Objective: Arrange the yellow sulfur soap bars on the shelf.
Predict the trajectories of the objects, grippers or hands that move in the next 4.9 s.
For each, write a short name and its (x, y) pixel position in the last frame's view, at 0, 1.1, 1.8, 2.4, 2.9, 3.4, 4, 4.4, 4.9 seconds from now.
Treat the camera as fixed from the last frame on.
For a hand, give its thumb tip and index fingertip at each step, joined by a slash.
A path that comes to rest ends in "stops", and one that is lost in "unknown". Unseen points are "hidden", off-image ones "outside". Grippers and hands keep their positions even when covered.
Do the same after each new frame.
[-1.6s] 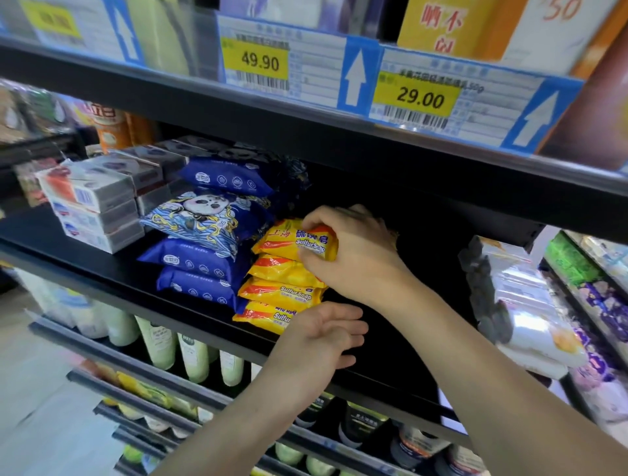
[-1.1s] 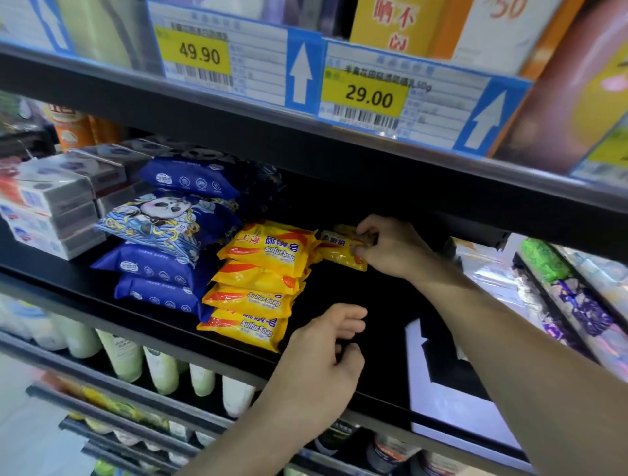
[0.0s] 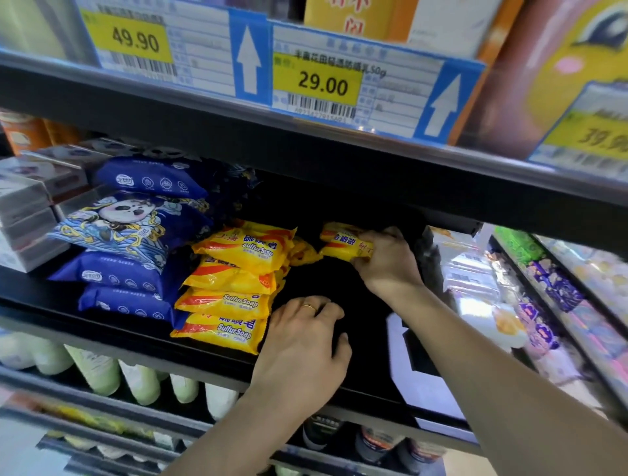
yellow sulfur soap bar: (348, 243) (369, 317) (367, 315) (368, 320) (364, 324) (359, 323) (365, 327) (376, 332) (371, 332)
left hand: (345, 332)/(343, 308) (351, 312)/(343, 293) (345, 316)/(346, 290) (379, 354)/(348, 273) (353, 309)/(350, 302) (345, 314)/(344, 296) (353, 331)/(359, 303) (361, 326)/(335, 265) (360, 320)/(358, 312)
right hand: (355, 256)/(356, 233) (374, 343)/(380, 293) (405, 292)/(375, 298) (382, 311)/(382, 307) (369, 341)/(395, 280) (381, 319)/(396, 282) (381, 307)/(362, 311) (384, 323)/(379, 310) (377, 339)/(387, 294)

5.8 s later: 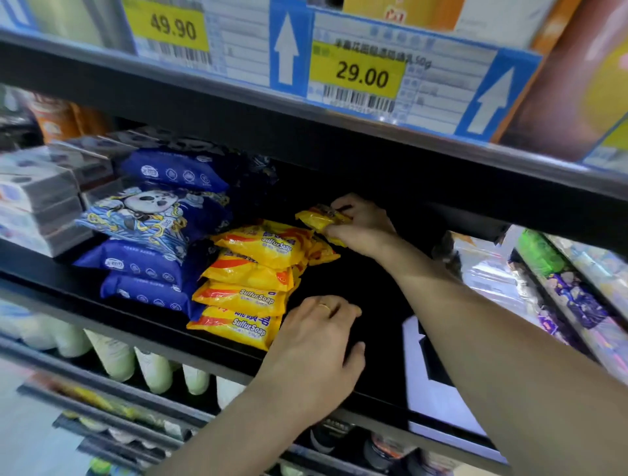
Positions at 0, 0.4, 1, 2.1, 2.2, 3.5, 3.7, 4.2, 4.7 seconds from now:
yellow sulfur soap bar: (325, 222) (304, 225) (314, 226) stops
yellow sulfur soap bar: hidden hidden (360, 241) (395, 330) (392, 330) (412, 354) (410, 357) (410, 346) (418, 362)
left hand: (366, 338)/(364, 302) (359, 340)/(351, 310) (361, 338)/(353, 310) (366, 313)/(365, 300) (360, 313)/(362, 299) (364, 305)/(361, 304) (372, 314)/(375, 312) (365, 326)/(367, 306) (374, 342)/(386, 314)
right hand: (324, 228)/(326, 209) (313, 202)/(313, 205) (356, 250)/(365, 224) (405, 351)/(425, 283) (423, 334)/(437, 289) (387, 341)/(392, 318) (380, 351)/(382, 321) (424, 319)/(414, 305) (403, 319)/(376, 323)

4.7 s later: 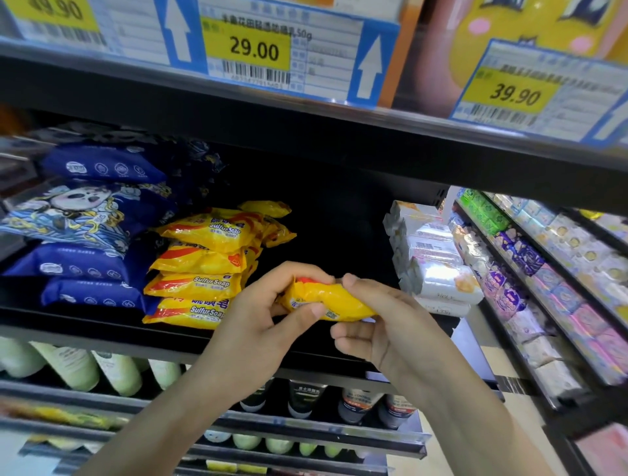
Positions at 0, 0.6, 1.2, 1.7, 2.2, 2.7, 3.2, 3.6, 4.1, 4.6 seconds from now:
yellow sulfur soap bar: (265, 209) (265, 209) (265, 209) (265, 209) (265, 209) (259, 208) (281, 190) (319, 195) (322, 203) (308, 200)
yellow sulfur soap bar: (330, 299) (328, 310) (330, 305) (311, 212) (298, 213) (312, 210) stops
yellow sulfur soap bar: (206, 232) (206, 232) (206, 232) (206, 232) (206, 232) (227, 231) (222, 230) (303, 212) (326, 245) (311, 226)
left hand: (323, 304)/(331, 278) (297, 271)/(307, 276) (311, 289)/(313, 286) (315, 299)/(312, 257) (304, 272)/(312, 239) (236, 239)/(241, 202) (208, 236)/(228, 215) (274, 223)/(288, 205) (328, 272)/(334, 261) (326, 249)/(323, 225)
right hand: (344, 279)/(325, 288) (343, 306)/(343, 280) (319, 330)/(313, 275) (330, 222)/(319, 194) (304, 207)/(297, 192) (265, 215)/(261, 197) (293, 187)/(288, 179) (336, 195)/(337, 191) (338, 208)/(338, 202) (315, 207)/(317, 198)

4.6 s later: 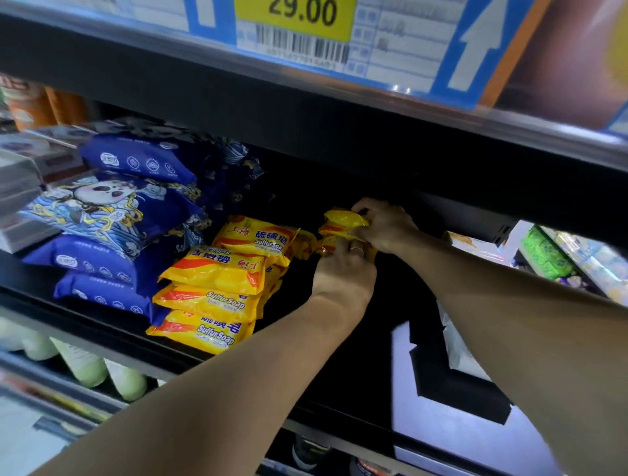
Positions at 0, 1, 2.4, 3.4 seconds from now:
yellow sulfur soap bar: (216, 270) (216, 270) (216, 270) (196, 266)
yellow sulfur soap bar: (257, 237) (254, 230) (354, 209) hidden
yellow sulfur soap bar: (272, 261) (238, 245) (350, 273) (333, 277)
left hand: (359, 276)/(359, 249) (309, 273)/(310, 243) (341, 298)/(348, 297) (300, 244)/(303, 202)
right hand: (352, 228)/(356, 217) (285, 235)/(285, 233) (365, 229)/(357, 224) (287, 223)/(290, 214)

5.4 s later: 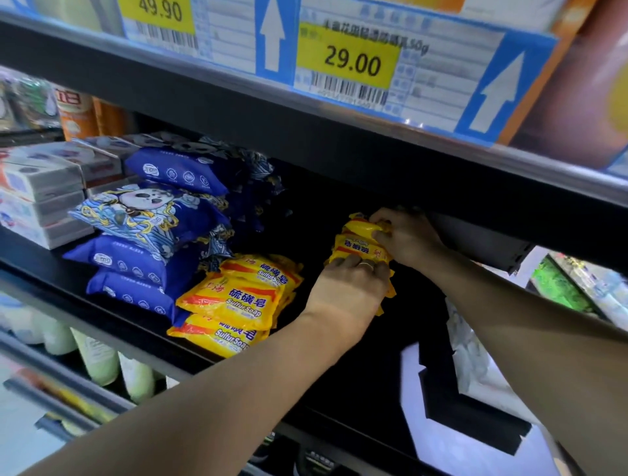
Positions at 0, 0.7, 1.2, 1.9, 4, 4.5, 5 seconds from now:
yellow sulfur soap bar: (233, 299) (249, 289) (234, 311) (351, 316) (349, 320) hidden hidden
yellow sulfur soap bar: (220, 334) (220, 334) (220, 334) (220, 334) (286, 339) (356, 359) (339, 339)
yellow sulfur soap bar: (259, 271) (259, 271) (245, 268) (372, 228) hidden hidden hidden
yellow sulfur soap bar: hidden hidden hidden (265, 268) (327, 244) (360, 300) (347, 298)
left hand: (367, 285)/(377, 254) (279, 328)/(273, 288) (232, 341)/(251, 311) (347, 345)/(362, 331) (272, 376)/(306, 335) (361, 398)/(373, 386) (335, 403)/(355, 367)
right hand: (377, 227)/(378, 224) (270, 260)/(267, 249) (249, 278)/(250, 250) (381, 242)/(373, 232) (337, 252)/(323, 227) (368, 312)/(358, 281) (352, 309)/(342, 277)

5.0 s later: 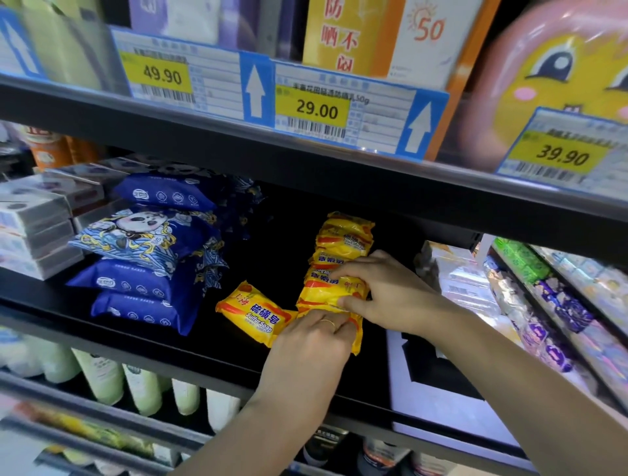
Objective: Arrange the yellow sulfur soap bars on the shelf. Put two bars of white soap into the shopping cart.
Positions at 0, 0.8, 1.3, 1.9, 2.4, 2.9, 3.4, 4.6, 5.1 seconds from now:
yellow sulfur soap bar: (331, 327) (329, 330) (327, 332) (328, 334) (327, 335) (316, 333) stops
yellow sulfur soap bar: (256, 314) (239, 298) (338, 251) (340, 255) (342, 258) stops
white boxed soap bar: hidden (483, 331) (483, 331) (483, 331) (483, 331) (483, 331) (483, 331) (506, 402) (508, 422)
left hand: (333, 382)/(347, 348) (268, 382)/(287, 387) (304, 341)/(309, 302) (308, 342)/(303, 310) (306, 342)/(295, 310) (386, 376)/(391, 361) (420, 395)/(424, 387) (516, 456)/(482, 343) outside/(488, 359)
right hand: (338, 299)/(327, 272) (244, 319)/(231, 276) (349, 264)/(336, 244) (339, 266)/(331, 249) (346, 275)/(342, 250) (444, 410)/(432, 396) (517, 407)/(534, 379) (515, 449)/(562, 383) (527, 471)/(568, 398)

